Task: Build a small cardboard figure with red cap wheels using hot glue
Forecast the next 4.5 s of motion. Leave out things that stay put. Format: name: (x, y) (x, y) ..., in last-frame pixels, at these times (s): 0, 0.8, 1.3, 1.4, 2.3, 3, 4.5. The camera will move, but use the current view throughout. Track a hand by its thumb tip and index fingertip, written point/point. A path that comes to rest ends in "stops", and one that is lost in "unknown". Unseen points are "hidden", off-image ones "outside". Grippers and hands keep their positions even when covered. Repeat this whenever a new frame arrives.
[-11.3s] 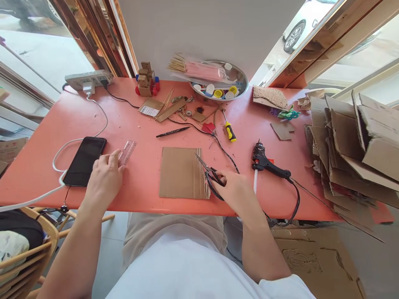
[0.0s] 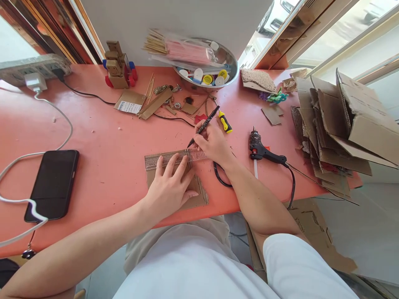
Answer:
brown cardboard sheet with torn edge: (175, 180) (175, 180) (175, 180) (175, 180) (171, 179) (160, 179) (146, 174)
black marker pen: (204, 126) (198, 129) (200, 127) (208, 122) (217, 135) (204, 146) (198, 153)
clear plastic ruler: (182, 158) (182, 158) (182, 158) (182, 158) (195, 136) (182, 147) (188, 151)
left hand: (191, 187)/(194, 167) (190, 187)/(194, 168) (190, 186)/(194, 168) (191, 186)/(194, 168) (181, 204)/(194, 188) (173, 192)/(175, 163) (150, 179)/(154, 158)
right hand: (191, 135)/(194, 133) (186, 141)/(189, 138) (187, 136)/(190, 135) (189, 131)/(191, 132) (191, 134)/(211, 132) (190, 149)/(200, 145) (194, 153)/(190, 154)

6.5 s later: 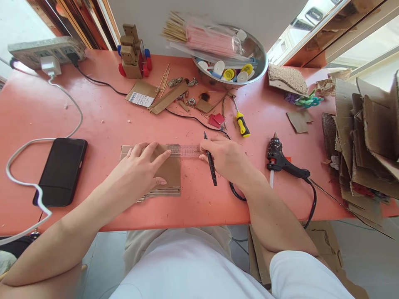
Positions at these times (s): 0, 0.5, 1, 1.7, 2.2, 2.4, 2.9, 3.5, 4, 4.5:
black marker pen: (210, 159) (210, 159) (211, 158) (203, 156) (184, 126) (183, 128) (190, 129) (207, 153) (177, 166) (187, 169)
clear plastic ruler: (200, 151) (200, 151) (200, 151) (200, 152) (200, 152) (200, 152) (200, 152) (198, 149) (167, 178) (156, 172)
left hand: (159, 174)/(168, 154) (159, 175)/(168, 153) (159, 175)/(169, 153) (159, 175)/(169, 152) (164, 175)/(170, 152) (164, 175)/(171, 153) (164, 174)/(170, 153) (164, 173)/(158, 143) (143, 137)/(148, 127) (154, 161)/(162, 134)
right hand: (202, 154)/(204, 158) (203, 154)/(203, 158) (204, 153)/(204, 159) (193, 155)/(191, 157) (149, 117)/(171, 145) (148, 119)/(171, 146) (155, 114)/(175, 138) (201, 151)/(197, 153) (163, 167)/(173, 157) (173, 178)/(179, 170)

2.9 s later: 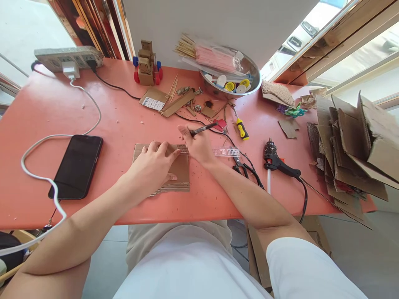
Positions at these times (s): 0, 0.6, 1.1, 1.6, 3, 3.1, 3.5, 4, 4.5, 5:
black marker pen: (200, 130) (213, 153) (188, 163) (195, 168) (195, 174) (195, 174) (195, 174) (195, 174) (212, 143) (199, 144)
clear plastic ruler: (208, 152) (204, 149) (180, 173) (165, 170) (169, 174) stops
left hand: (171, 173)/(177, 154) (171, 172)/(167, 143) (155, 137)/(158, 129) (164, 159)/(170, 136) (169, 181)/(173, 138) (169, 180)/(173, 138) (169, 180)/(173, 138) (171, 180)/(174, 137) (171, 180)/(177, 138) (170, 180)/(177, 139)
right hand: (170, 115)/(185, 138) (207, 152)/(204, 153) (174, 164)/(185, 155) (181, 176)/(189, 168) (178, 194)/(185, 175) (179, 193)/(185, 175) (178, 193)/(183, 174) (179, 193)/(184, 174) (195, 129)/(184, 147) (177, 133)/(178, 149)

